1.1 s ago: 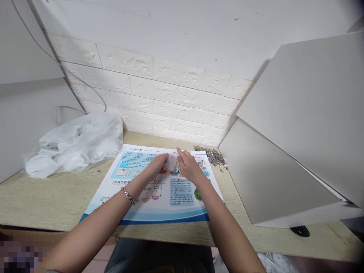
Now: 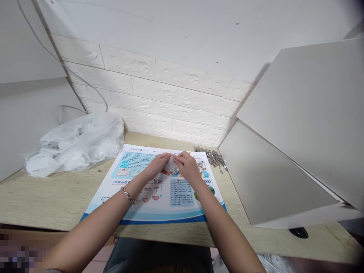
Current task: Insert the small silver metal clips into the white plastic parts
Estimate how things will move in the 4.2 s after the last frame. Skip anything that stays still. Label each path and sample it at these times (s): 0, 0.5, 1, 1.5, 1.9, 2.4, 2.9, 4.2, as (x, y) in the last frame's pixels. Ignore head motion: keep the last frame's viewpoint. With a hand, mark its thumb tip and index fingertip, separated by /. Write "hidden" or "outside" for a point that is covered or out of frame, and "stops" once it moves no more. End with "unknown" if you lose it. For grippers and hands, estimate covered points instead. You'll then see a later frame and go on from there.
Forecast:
white translucent plastic part: (171, 165) (171, 164) (172, 164) (172, 165) (172, 166) (173, 162) hidden (157, 159)
left hand: (174, 155)/(177, 159) (173, 154)/(176, 158) (174, 154)/(177, 158) (174, 156)/(177, 159) (174, 156)/(176, 160) (172, 153)/(180, 159) (159, 147)/(160, 144) (160, 157)/(156, 149)
right hand: (175, 160)/(169, 158) (175, 158)/(170, 156) (176, 158)/(172, 160) (175, 159)/(171, 159) (174, 159)/(171, 160) (177, 155)/(173, 155) (179, 154)/(185, 143) (174, 159)/(173, 152)

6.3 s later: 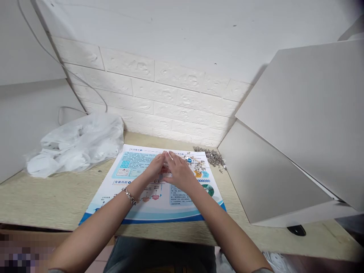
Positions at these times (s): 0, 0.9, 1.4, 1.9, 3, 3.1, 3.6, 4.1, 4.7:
white translucent plastic part: hidden (179, 171) (180, 173) (176, 177) (172, 181) (172, 181) (172, 181) (171, 182) (177, 171)
left hand: (170, 153)/(172, 158) (178, 167)/(181, 168) (180, 169)/(184, 170) (173, 168)/(168, 175) (172, 177)/(165, 183) (173, 178)/(166, 183) (173, 179)/(167, 183) (171, 179)/(167, 182) (176, 170)/(176, 174)
right hand: (164, 178)/(164, 153) (174, 177)/(178, 158) (175, 179)/(179, 160) (172, 183)/(172, 170) (168, 188)/(168, 176) (168, 188)/(168, 176) (168, 188)/(168, 176) (167, 189)/(167, 177) (169, 178)/(178, 162)

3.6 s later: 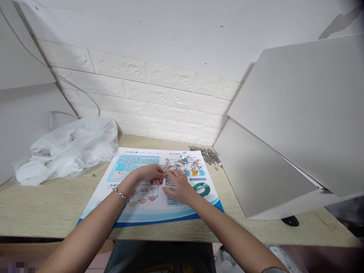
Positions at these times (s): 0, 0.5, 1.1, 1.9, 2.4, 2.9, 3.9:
white translucent plastic part: (168, 181) (168, 182) (173, 171) (172, 167) (166, 164) (167, 165) (167, 160)
left hand: (169, 179)/(164, 183) (168, 179)/(164, 182) (172, 170)/(173, 174) (171, 162)/(175, 160) (164, 157)/(168, 156) (169, 164)/(174, 157) (171, 160)/(171, 154)
right hand: (165, 188)/(164, 176) (164, 190)/(164, 177) (166, 179)/(174, 162) (176, 162)/(174, 159) (176, 162)/(172, 163) (174, 162)/(171, 161) (173, 159)/(171, 153)

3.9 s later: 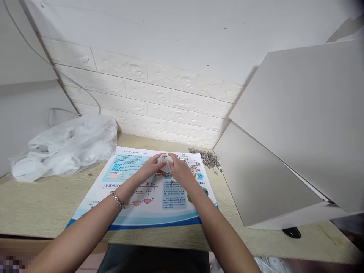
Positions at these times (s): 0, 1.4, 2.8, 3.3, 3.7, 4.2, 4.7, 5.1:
left hand: (168, 162)/(169, 156) (162, 158)/(165, 153) (160, 165)/(169, 162) stops
right hand: (170, 161)/(169, 154) (172, 161)/(170, 155) (191, 151)/(193, 151) unknown

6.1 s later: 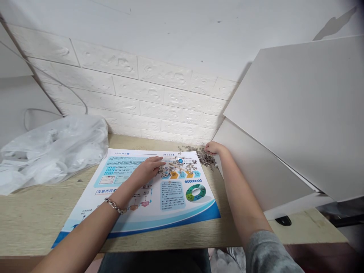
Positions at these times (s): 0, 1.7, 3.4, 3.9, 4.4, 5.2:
left hand: (159, 168)/(166, 164) (152, 163)/(157, 159) stops

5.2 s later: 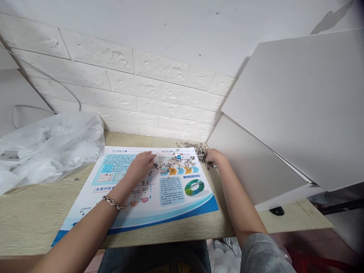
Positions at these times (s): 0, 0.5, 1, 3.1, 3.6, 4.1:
left hand: (152, 160)/(155, 157) (152, 160)/(156, 156) (152, 160)/(156, 156) (144, 162)/(153, 155) stops
right hand: (208, 165)/(205, 161) (207, 155)/(204, 154) (210, 168)/(211, 165) (203, 153)/(201, 152) unknown

